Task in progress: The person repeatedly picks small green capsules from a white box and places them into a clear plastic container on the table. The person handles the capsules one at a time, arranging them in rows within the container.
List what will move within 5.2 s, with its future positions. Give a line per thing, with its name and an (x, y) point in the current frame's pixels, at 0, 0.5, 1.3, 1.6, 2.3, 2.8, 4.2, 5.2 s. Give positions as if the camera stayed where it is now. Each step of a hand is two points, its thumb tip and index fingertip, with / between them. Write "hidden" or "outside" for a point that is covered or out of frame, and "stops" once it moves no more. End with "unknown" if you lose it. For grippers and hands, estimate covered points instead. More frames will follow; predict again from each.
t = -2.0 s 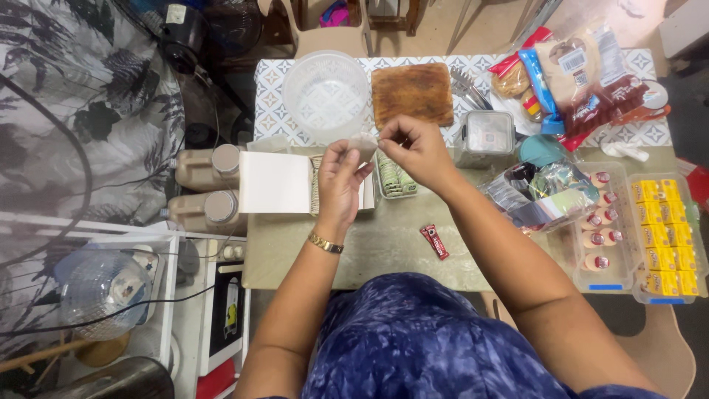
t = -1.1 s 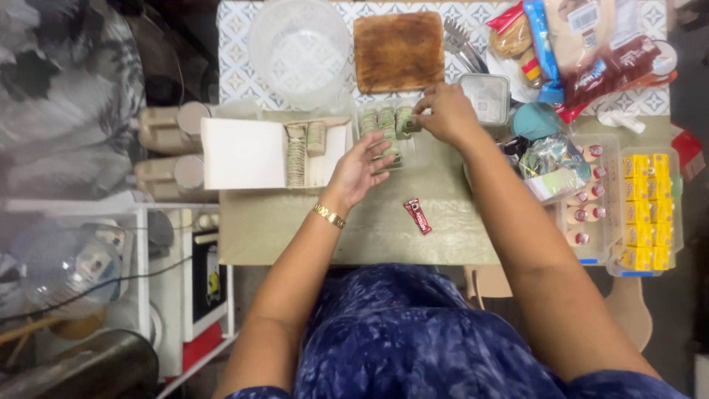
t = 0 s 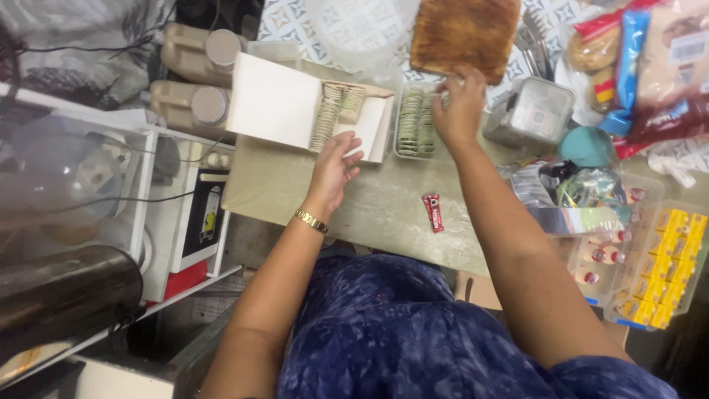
tea bag with green tag: hidden (353, 106) (355, 108) (415, 112) (478, 127) (458, 127) (469, 130) (469, 130)
left hand: (346, 138)/(355, 134) (323, 145)/(329, 142) (333, 105)/(352, 110) (400, 116)/(402, 103) (434, 156)/(429, 132) (403, 156)/(395, 136) (446, 200)/(457, 168) (390, 172)/(374, 138)
right hand: (435, 101)/(441, 93) (351, 115)/(355, 108) (375, 113)/(376, 108) (442, 106)/(442, 93) (494, 127)/(497, 119) (467, 131)/(465, 125) (504, 94)/(483, 116) (387, 121)/(384, 106)

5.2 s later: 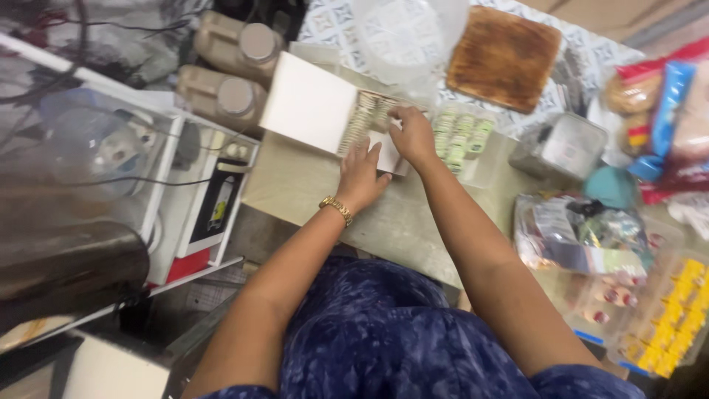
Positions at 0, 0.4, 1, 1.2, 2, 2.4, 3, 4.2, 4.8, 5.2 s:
tea bag with green tag: hidden (379, 120) (378, 132) (376, 130) (392, 112) (464, 133) (483, 141) (459, 142) (468, 153) (465, 162)
left hand: (389, 177)/(378, 142) (363, 180)/(348, 149) (372, 172)/(362, 140) (374, 174)/(365, 144) (394, 127)/(394, 102) (463, 155)/(473, 131) (472, 148)/(487, 147) (451, 143)/(456, 141) (462, 140)/(477, 141) (472, 148)/(490, 152)
right hand: (392, 127)/(391, 112) (384, 131)/(384, 119) (389, 126)/(393, 126) (387, 127)/(392, 124) (421, 91)/(416, 107) (489, 125)/(488, 115) (508, 137)/(513, 133) (485, 143)/(487, 136) (514, 158)/(505, 134) (498, 177)/(491, 157)

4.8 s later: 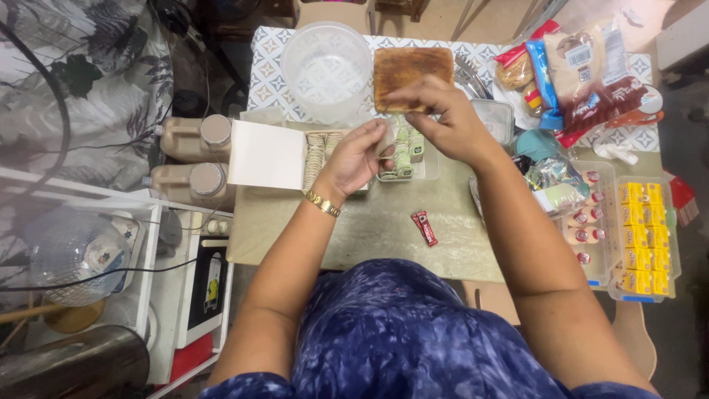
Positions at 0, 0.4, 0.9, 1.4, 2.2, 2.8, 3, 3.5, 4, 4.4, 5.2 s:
tea bag with green tag: (387, 134) (386, 141) (419, 137) (412, 152) stops
tea bag with green tag: hidden hidden hidden hidden hidden (315, 144) (314, 142) (318, 125) (322, 109) (317, 106) (346, 124)
left hand: (378, 126)/(390, 124) (388, 129)/(402, 128) (389, 143)/(394, 136) (378, 162)/(380, 157) (326, 171)/(328, 167) (312, 174)/(311, 169) (322, 170)/(311, 158) (329, 139)/(324, 128) (328, 120)/(333, 110) (322, 113)/(323, 104) (348, 134)/(353, 126)
right hand: (411, 118)/(395, 102) (405, 134)/(392, 120) (426, 131)/(427, 126) (414, 152)/(413, 146) (332, 144)/(330, 136) (327, 147)/(327, 139) (329, 143)/(328, 137) (341, 121)/(337, 119) (347, 145)/(340, 109) (348, 152)/(344, 150) (370, 108)/(366, 102)

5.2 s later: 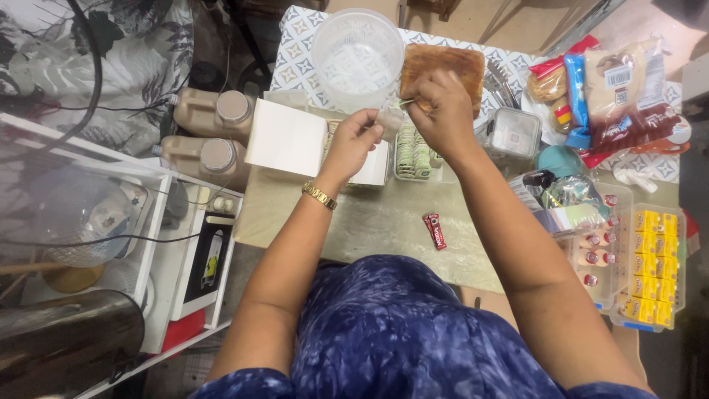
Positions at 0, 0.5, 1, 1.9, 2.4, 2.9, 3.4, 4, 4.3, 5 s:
tea bag with green tag: (390, 119) (385, 111) (401, 135) (425, 159) (425, 155) (441, 151) stops
tea bag with green tag: hidden hidden hidden hidden hidden hidden (353, 125) (354, 128) (359, 131) (384, 122)
left hand: (381, 128)/(387, 120) (378, 115)/(381, 98) (402, 128)/(416, 130) (388, 156)/(391, 152) (373, 155)/(377, 151) (350, 153)/(352, 149) (334, 161)/(336, 156) (347, 154)/(339, 141) (363, 138)/(359, 121) (374, 130)/(380, 120)
right hand: (411, 103)/(409, 98) (408, 119)/(399, 107) (423, 127)/(410, 112) (432, 154)/(430, 151) (433, 144)/(429, 138) (363, 126)/(358, 116) (358, 130)/(358, 126) (355, 127)/(364, 129) (367, 120)/(366, 126) (385, 131)/(384, 102)

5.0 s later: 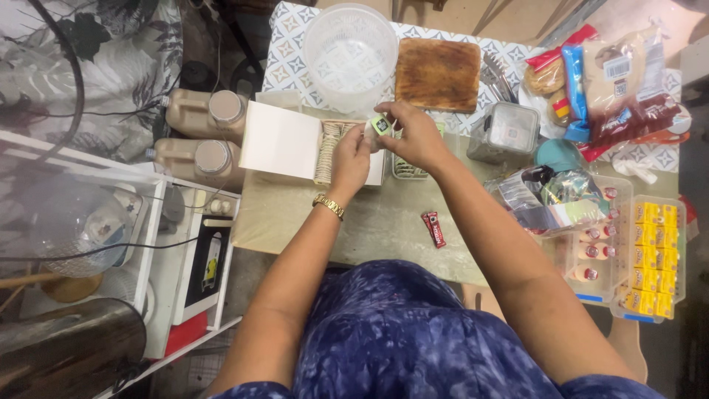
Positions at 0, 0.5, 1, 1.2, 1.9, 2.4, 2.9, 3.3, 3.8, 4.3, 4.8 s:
tea bag with green tag: (378, 130) (381, 135) (376, 139) (376, 142) (377, 127) (387, 125) (396, 143) (440, 153) (436, 160) (446, 149) (446, 149)
left hand: (368, 138)/(374, 127) (373, 147)/(376, 135) (367, 148)/(370, 135) (370, 149)/(376, 141) (370, 134)/(369, 120) (373, 124)/(384, 107) (393, 131)/(411, 131) (392, 153)/(396, 146) (373, 155)/(377, 149) (343, 155)/(344, 149) (346, 158)/(348, 154)
right hand: (380, 141)/(378, 110) (379, 149)/(385, 127) (391, 129)/(390, 122) (394, 123)/(393, 117) (393, 129)/(388, 126) (412, 106)/(389, 89) (417, 135)/(406, 125) (451, 149)/(448, 145) (442, 159)/(439, 158) (395, 132)/(392, 124) (369, 131)/(365, 126)

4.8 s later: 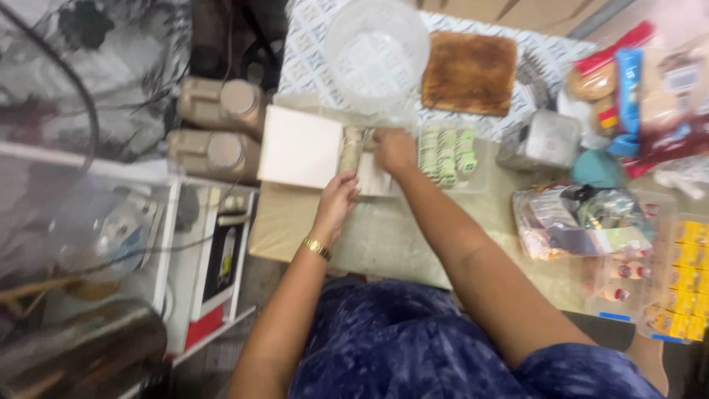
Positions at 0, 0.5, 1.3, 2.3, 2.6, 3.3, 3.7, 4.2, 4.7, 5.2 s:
tea bag with green tag: (371, 151) (381, 150) (374, 170) (400, 182) (397, 189) (393, 198) (395, 202) (397, 188) (381, 180) (379, 182)
left hand: (353, 182)/(356, 175) (360, 181)/(365, 174) (379, 188)/(367, 158) (400, 185)/(404, 164) (395, 184)/(401, 168) (391, 188)/(397, 178) (389, 192)/(395, 181) (386, 186)/(393, 175) (378, 182)/(388, 169) (372, 181)/(383, 167)
right hand: (380, 146)/(376, 140) (383, 154)/(386, 149) (380, 157)/(382, 160) (414, 176)/(419, 169) (417, 179)/(425, 175) (426, 182)/(418, 170) (422, 187)/(412, 178) (417, 168)/(409, 160) (397, 162)/(392, 156) (398, 161)/(398, 159)

